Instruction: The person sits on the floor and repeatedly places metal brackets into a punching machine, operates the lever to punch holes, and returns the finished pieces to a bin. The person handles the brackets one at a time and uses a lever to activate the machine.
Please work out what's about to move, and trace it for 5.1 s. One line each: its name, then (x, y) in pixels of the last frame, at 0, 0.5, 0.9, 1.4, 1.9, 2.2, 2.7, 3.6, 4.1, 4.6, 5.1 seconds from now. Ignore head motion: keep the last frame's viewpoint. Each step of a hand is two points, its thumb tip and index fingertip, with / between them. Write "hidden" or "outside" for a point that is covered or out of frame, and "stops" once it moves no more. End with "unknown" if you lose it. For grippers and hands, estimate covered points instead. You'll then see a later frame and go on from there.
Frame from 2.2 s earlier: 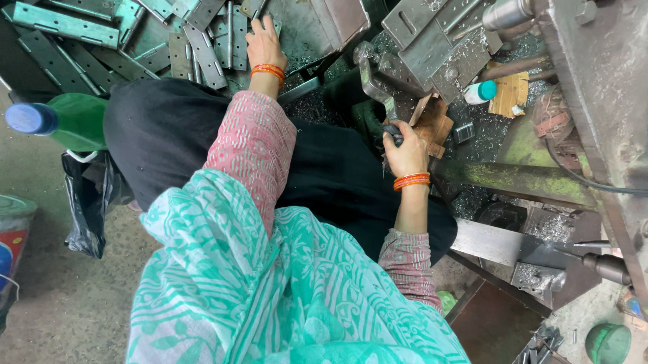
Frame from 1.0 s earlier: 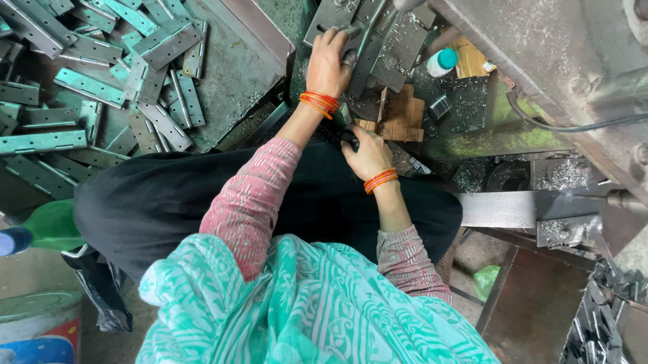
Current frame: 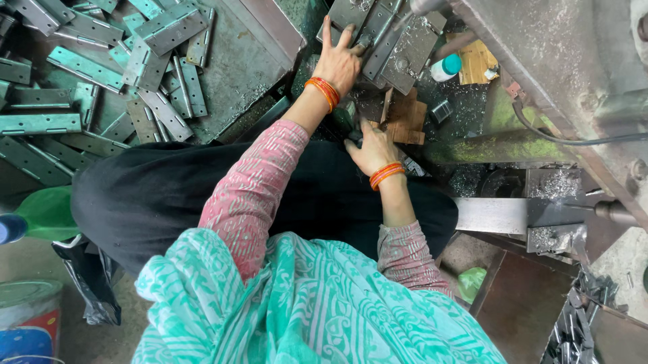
bent metal lever with black grip: (356, 119) (343, 126) (341, 135) (346, 125) (345, 122) (345, 132) (346, 129) (342, 128) (343, 131) (345, 124) (341, 127)
steel hinge bracket: (383, 38) (376, 32) (379, 34) (380, 29) (382, 30) (383, 27) (382, 30) (389, 17) (392, 14) (392, 9) (364, 63)
left hand: (349, 70)/(350, 67) (352, 70)/(350, 64) (352, 71)/(354, 63) (357, 57)/(356, 53) (357, 58)/(355, 54) (361, 62)/(357, 57) (356, 71)/(357, 61) (369, 50)/(367, 43) (375, 37)/(373, 29) (372, 43)/(371, 31) (336, 92)/(337, 82)
right hand: (346, 144)/(361, 123) (336, 154)/(354, 124) (331, 165)/(350, 130) (341, 151)/(354, 126) (340, 146)/(352, 123) (335, 161)/(341, 140) (335, 163)/(340, 146) (330, 163)/(333, 148) (333, 160)/(338, 144) (336, 155)/(341, 140) (333, 152)/(341, 136)

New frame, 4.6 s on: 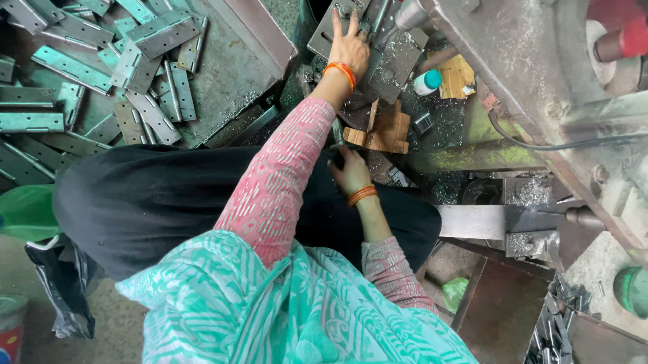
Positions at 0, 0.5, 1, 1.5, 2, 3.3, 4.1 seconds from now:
bent metal lever with black grip: (337, 133) (333, 137) (341, 142) (341, 142) (341, 142) (339, 152) (338, 134)
steel hinge bracket: (380, 25) (355, 76) (362, 101) (367, 87) (364, 69) (377, 62) (378, 42)
left hand: (362, 57)/(360, 46) (328, 103)/(328, 93) (334, 96)/(341, 82) (339, 70)/(346, 41) (340, 99)/(343, 78) (349, 77)/(356, 61) (355, 69)/(359, 55)
right hand: (328, 164)/(332, 149) (325, 161)/(333, 146) (369, 121)/(382, 106) (380, 117)/(385, 105) (353, 127)/(363, 101) (326, 182)/(333, 160) (332, 166)/(337, 149)

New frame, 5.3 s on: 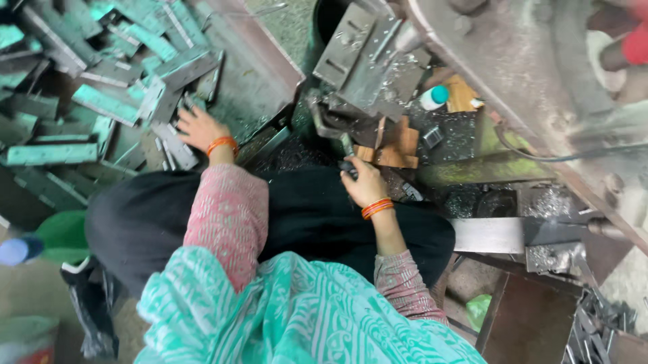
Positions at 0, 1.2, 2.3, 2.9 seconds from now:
steel hinge bracket: (194, 109) (205, 101) (241, 100) (371, 82)
steel hinge bracket: (210, 77) (220, 78) (227, 82) (231, 86)
left hand: (213, 126)/(195, 110) (230, 133)/(220, 107) (234, 104)/(202, 80) (352, 126)/(362, 102)

